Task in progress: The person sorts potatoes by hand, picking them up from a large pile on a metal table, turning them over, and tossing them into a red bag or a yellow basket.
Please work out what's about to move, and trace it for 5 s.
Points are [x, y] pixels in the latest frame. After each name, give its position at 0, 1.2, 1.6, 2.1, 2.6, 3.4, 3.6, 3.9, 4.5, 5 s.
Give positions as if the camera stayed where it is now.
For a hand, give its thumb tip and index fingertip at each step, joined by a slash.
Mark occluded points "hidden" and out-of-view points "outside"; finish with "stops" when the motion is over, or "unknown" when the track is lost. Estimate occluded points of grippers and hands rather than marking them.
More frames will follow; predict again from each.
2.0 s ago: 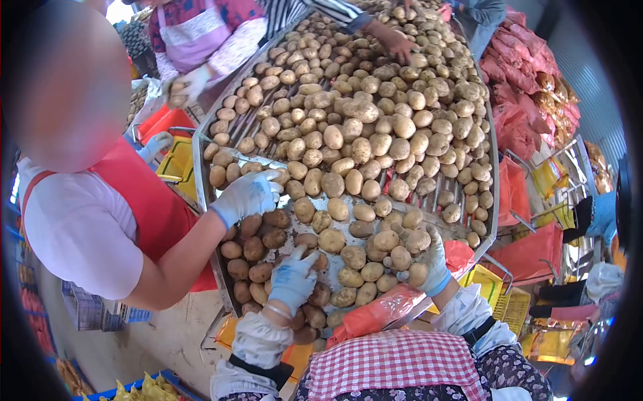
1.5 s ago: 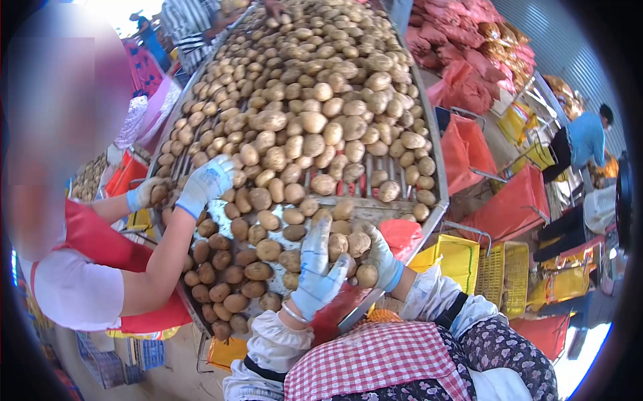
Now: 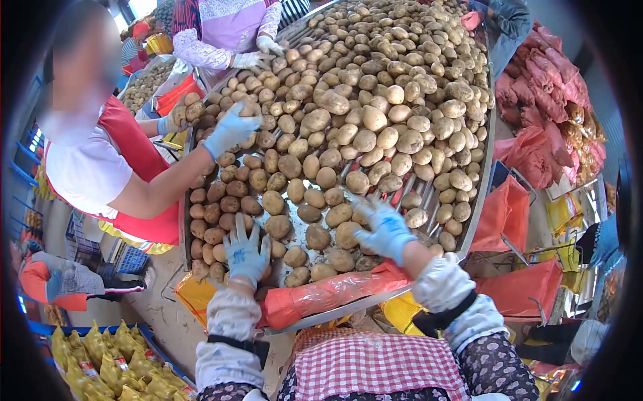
left hand: [269, 243]/[255, 225] [262, 240]/[258, 223] [268, 215]/[260, 187] [251, 224]/[246, 209] [249, 181]/[246, 173] [296, 209]/[301, 200] [287, 212]/[283, 196] [256, 229]/[261, 196] [248, 221]/[237, 198] [264, 267]/[260, 239]
right hand: [355, 232]/[356, 205] [323, 191]/[322, 190] [304, 200]/[307, 190] [271, 210]/[278, 188] [284, 227]/[292, 207] [311, 211]/[297, 222] [298, 212]/[288, 220] [298, 212]/[290, 218] [315, 212]/[307, 213] [359, 220]/[340, 213]

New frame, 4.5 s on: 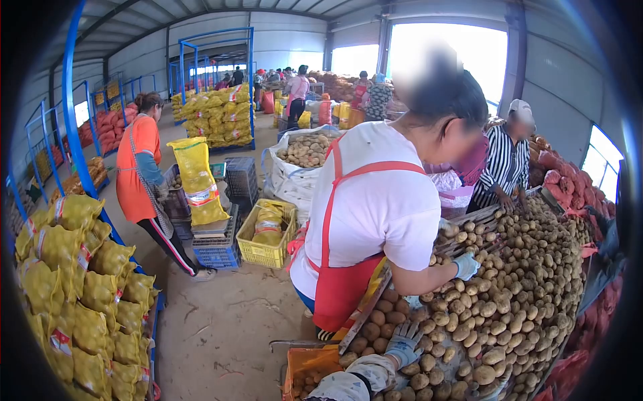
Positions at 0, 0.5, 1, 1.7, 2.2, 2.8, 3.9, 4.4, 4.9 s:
left hand: [420, 353]/[421, 332] [419, 390]/[428, 370] [435, 386]/[439, 367] [434, 391]/[448, 373] [445, 391]/[454, 374] [451, 390]/[461, 373] [404, 385]/[405, 359] [387, 388]/[389, 358] [394, 378]/[400, 354]
right hand: [495, 370]/[479, 369] [510, 381]/[497, 375] [533, 400]/[524, 394] unknown

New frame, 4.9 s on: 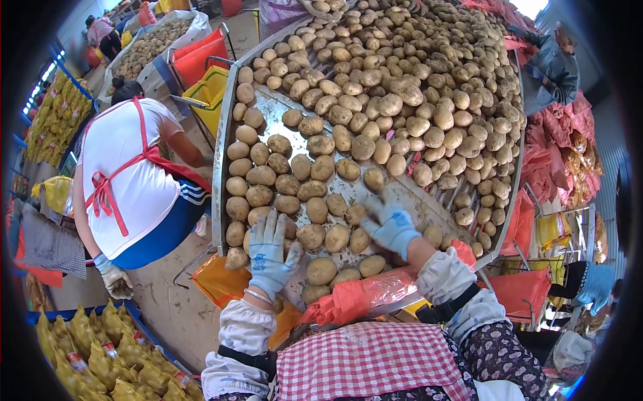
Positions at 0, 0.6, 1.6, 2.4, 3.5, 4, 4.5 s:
handful of potatoes: hidden hidden [413, 231] [425, 225] [434, 222] stops
left hand: [300, 252]/[285, 218] [327, 265]/[317, 227] [354, 224]/[349, 211] [366, 177]/[353, 161] [428, 237]/[416, 220] [422, 200]/[411, 179] [428, 245]/[422, 233]
right hand: [366, 220]/[367, 199] [398, 236]/[399, 213] [420, 216]/[402, 210] [441, 204]/[417, 208] [447, 211]/[428, 207] [461, 209]/[434, 205] [451, 212]/[432, 206]

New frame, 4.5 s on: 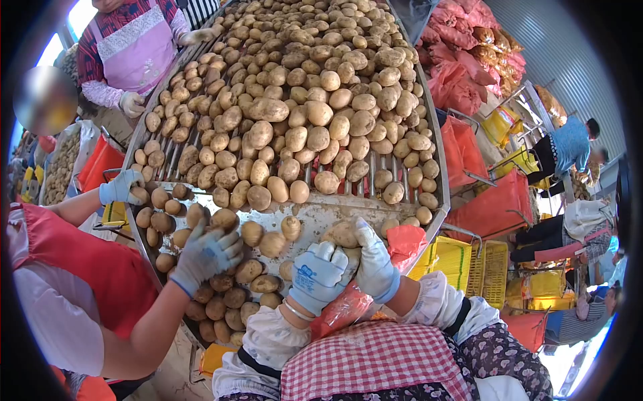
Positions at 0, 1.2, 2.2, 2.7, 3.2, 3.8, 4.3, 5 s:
handful of potatoes: [344, 241] [382, 238] [482, 149] hidden hidden hidden hidden hidden
handful of potatoes: hidden hidden hidden hidden hidden hidden [321, 267] [327, 249]
left hand: [354, 265]/[340, 258] [384, 254]/[370, 225] [264, 317]/[238, 313] [253, 304]/[230, 292] [267, 313]/[247, 293] [261, 269]/[249, 251] [188, 252]/[179, 251] [202, 260]/[192, 247]
right hand: [359, 222]/[338, 225] [406, 210]/[365, 220] [500, 147]/[486, 142] [331, 267]/[322, 252] [294, 300]/[280, 281] [294, 263]/[280, 252] [304, 257]/[294, 261] [313, 242]/[310, 231]

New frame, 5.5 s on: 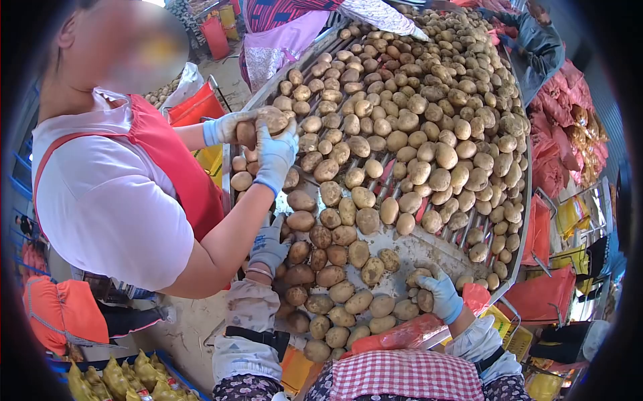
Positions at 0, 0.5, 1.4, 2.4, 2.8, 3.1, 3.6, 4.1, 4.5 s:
handful of potatoes: [421, 289] [405, 284] [424, 282] [473, 289] [511, 292] [548, 297] [518, 353] [566, 263] hidden
handful of potatoes: hidden hidden hidden [452, 294] [496, 303] [524, 297] [571, 244] hidden hidden
left hand: [291, 236]/[281, 216] [410, 280]/[405, 250] [261, 229]/[253, 212] [452, 280]/[454, 270] [502, 288]/[501, 287] [528, 276]/[528, 284] [569, 235]/[557, 231] [493, 261]/[485, 249] [389, 286]/[374, 264]
right hand: [419, 277]/[416, 264] [403, 267]/[382, 264] [442, 259]/[407, 261] [467, 292]/[472, 273] [497, 308]/[505, 283] [551, 296]/[551, 282] [525, 345]/[521, 337] [574, 265]/[571, 258] [539, 264]/[533, 258]

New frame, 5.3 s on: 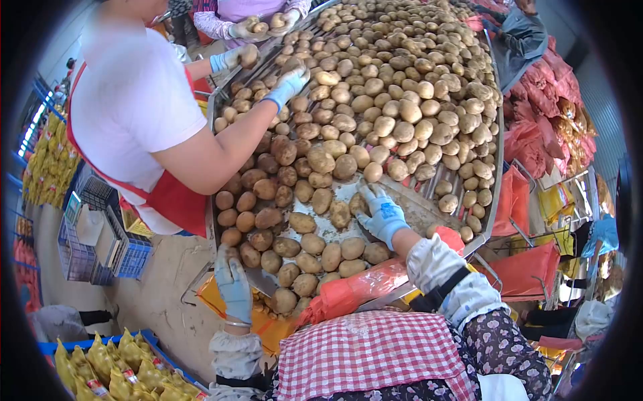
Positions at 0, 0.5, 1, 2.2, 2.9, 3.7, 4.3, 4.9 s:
handful of potatoes: hidden hidden hidden hidden hidden [363, 215] [490, 286] hidden
left hand: [241, 262]/[231, 245] [294, 232]/[285, 204] [287, 276]/[282, 254] [332, 242]/[329, 216] [314, 215]/[309, 183] [374, 220]/[359, 186] [296, 253]/[272, 227] [327, 268]/[314, 240]
right hand: [359, 214]/[358, 187] [377, 207]/[369, 213] [368, 238]/[374, 226] [358, 251]/[367, 233] [356, 206]/[347, 179] [365, 234]/[366, 193] [495, 277]/[485, 272] [394, 235]/[399, 224]

